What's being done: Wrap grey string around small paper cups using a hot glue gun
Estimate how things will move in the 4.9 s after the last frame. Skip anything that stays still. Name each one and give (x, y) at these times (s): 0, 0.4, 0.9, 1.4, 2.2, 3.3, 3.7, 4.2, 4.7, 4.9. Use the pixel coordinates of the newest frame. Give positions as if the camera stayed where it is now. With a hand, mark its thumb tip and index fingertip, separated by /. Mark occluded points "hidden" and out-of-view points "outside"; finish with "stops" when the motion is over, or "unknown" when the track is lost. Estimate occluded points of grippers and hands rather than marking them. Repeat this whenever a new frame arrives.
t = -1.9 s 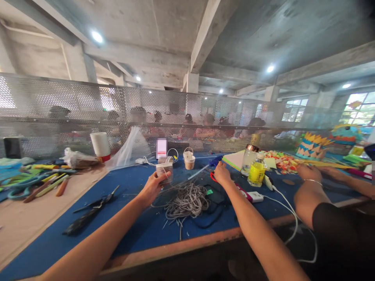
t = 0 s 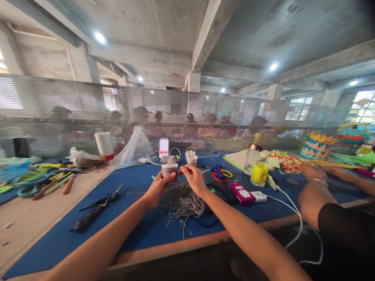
right hand: (181, 167)/(179, 173) (182, 167)/(180, 174) (183, 167)/(181, 173) (183, 167)/(183, 174) (183, 169)/(182, 176) (182, 169)/(182, 175) (183, 169)/(182, 175) (180, 170)/(179, 176) (180, 170)/(179, 174) (176, 175)/(176, 175)

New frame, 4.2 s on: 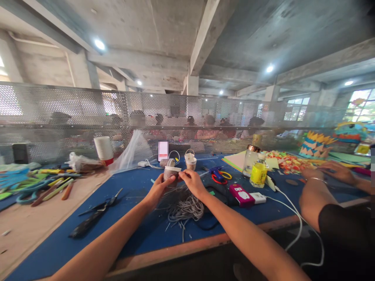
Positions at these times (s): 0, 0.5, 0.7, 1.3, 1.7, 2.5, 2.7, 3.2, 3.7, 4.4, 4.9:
blue hot glue gun: (215, 172) (215, 172) (215, 172) (215, 172) (215, 171) (215, 157) (210, 154) (190, 167) (188, 170) (186, 176) (185, 178)
grey string: (179, 173) (178, 174) (174, 177) (179, 173) (171, 187) (169, 187) (169, 186) (168, 186) stops
right hand: (179, 172)/(179, 179) (179, 173)/(178, 177) (175, 178)/(175, 178) (181, 172)/(180, 173) (214, 172)/(217, 168) (213, 161)/(214, 159) (205, 156)/(203, 158) (185, 174)/(189, 179) (183, 177)/(190, 182) (181, 182)/(185, 181) (181, 183)/(186, 181)

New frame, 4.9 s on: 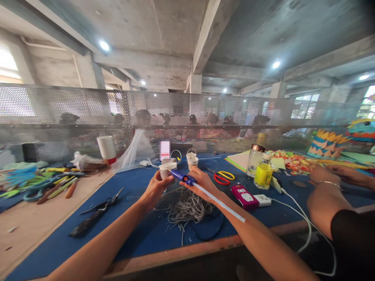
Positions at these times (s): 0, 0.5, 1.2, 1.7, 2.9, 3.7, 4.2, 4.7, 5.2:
blue hot glue gun: (185, 179) (184, 179) (185, 178) (186, 178) (189, 176) (189, 176) (188, 177) (189, 175) (208, 166)

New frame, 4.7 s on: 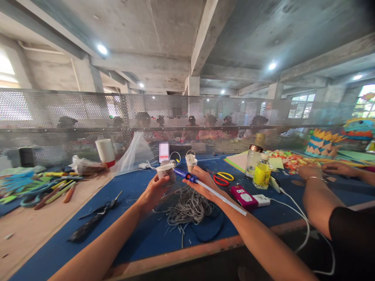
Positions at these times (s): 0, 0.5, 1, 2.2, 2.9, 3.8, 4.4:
blue hot glue gun: (188, 176) (206, 167) (217, 161) (216, 174) stops
grey string: (165, 189) (165, 190) (165, 190) (175, 178) (180, 173) stops

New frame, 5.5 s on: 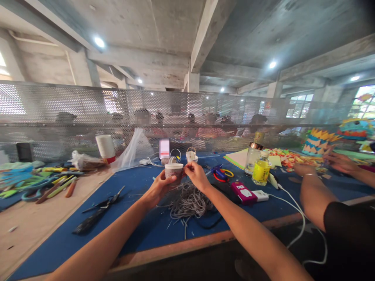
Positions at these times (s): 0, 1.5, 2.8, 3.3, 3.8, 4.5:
grey string: (184, 169) (184, 169) (177, 175) (177, 176) (175, 177) (177, 173)
right hand: (184, 168)/(185, 170) (184, 168)/(185, 170) (175, 174)/(179, 170) (174, 176)/(181, 168) (175, 177)/(178, 167) (180, 174)/(178, 175)

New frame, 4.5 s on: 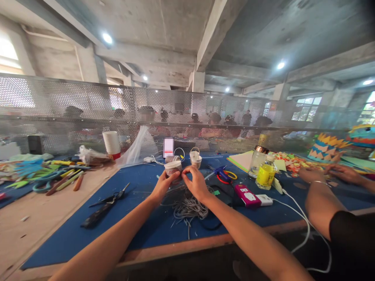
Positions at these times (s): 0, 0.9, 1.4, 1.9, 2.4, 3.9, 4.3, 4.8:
blue hot glue gun: (221, 172) (221, 172) (221, 172) (221, 172) (221, 172) (203, 161) (194, 174) (192, 176)
grey string: (182, 173) (181, 175) (182, 174) (179, 176) (180, 174) (175, 183) stops
right hand: (184, 174)/(183, 175) (182, 177)/(182, 174) (183, 174)/(183, 175) (179, 178)/(178, 178) (183, 174)/(182, 172) (199, 167)/(199, 169) (188, 180)/(191, 181) (187, 182)/(191, 183)

